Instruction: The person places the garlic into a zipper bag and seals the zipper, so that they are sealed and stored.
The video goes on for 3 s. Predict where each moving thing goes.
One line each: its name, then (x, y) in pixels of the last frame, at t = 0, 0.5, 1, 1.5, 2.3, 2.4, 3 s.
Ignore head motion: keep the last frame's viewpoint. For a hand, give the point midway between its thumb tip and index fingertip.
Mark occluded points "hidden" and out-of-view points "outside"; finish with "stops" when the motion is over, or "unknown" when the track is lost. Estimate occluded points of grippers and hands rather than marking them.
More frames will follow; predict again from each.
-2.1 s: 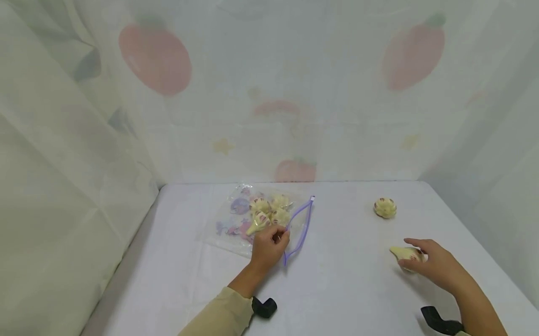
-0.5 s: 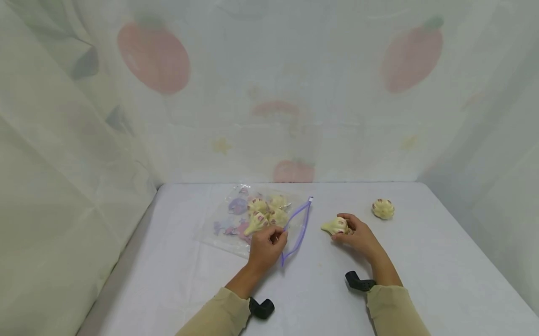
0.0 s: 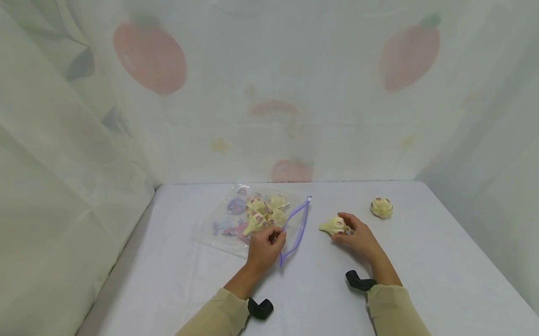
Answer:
garlic bulb with purple streaks: (335, 226) (336, 224) (336, 225) (336, 225) (335, 226) (334, 226) (310, 221)
right hand: (330, 226) (330, 223) (331, 226) (331, 221) (331, 224) (331, 225) (304, 223)

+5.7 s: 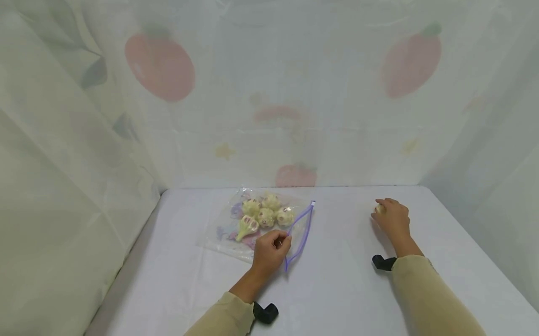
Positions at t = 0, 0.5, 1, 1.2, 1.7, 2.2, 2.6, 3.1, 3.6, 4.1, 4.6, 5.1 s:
garlic bulb with purple streaks: (383, 211) (383, 211) (374, 217) (369, 221) (363, 225) (362, 228) (360, 228) (357, 228) (354, 227) (352, 226) (351, 227) (339, 224)
right hand: (371, 207) (371, 212) (360, 218) (354, 220) (352, 226) (351, 229) (350, 228) (349, 228) (348, 227) (348, 227) (347, 228) (334, 227)

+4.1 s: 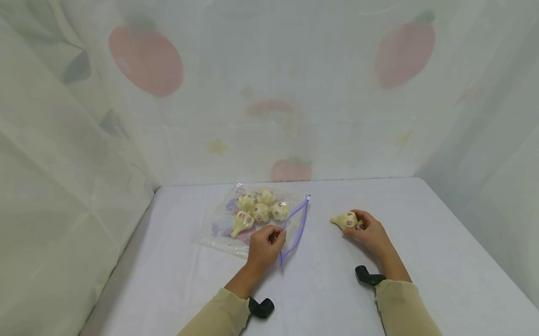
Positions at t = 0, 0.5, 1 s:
garlic bulb with purple streaks: (347, 220) (346, 221) (334, 219)
right hand: (343, 221) (342, 222) (330, 222)

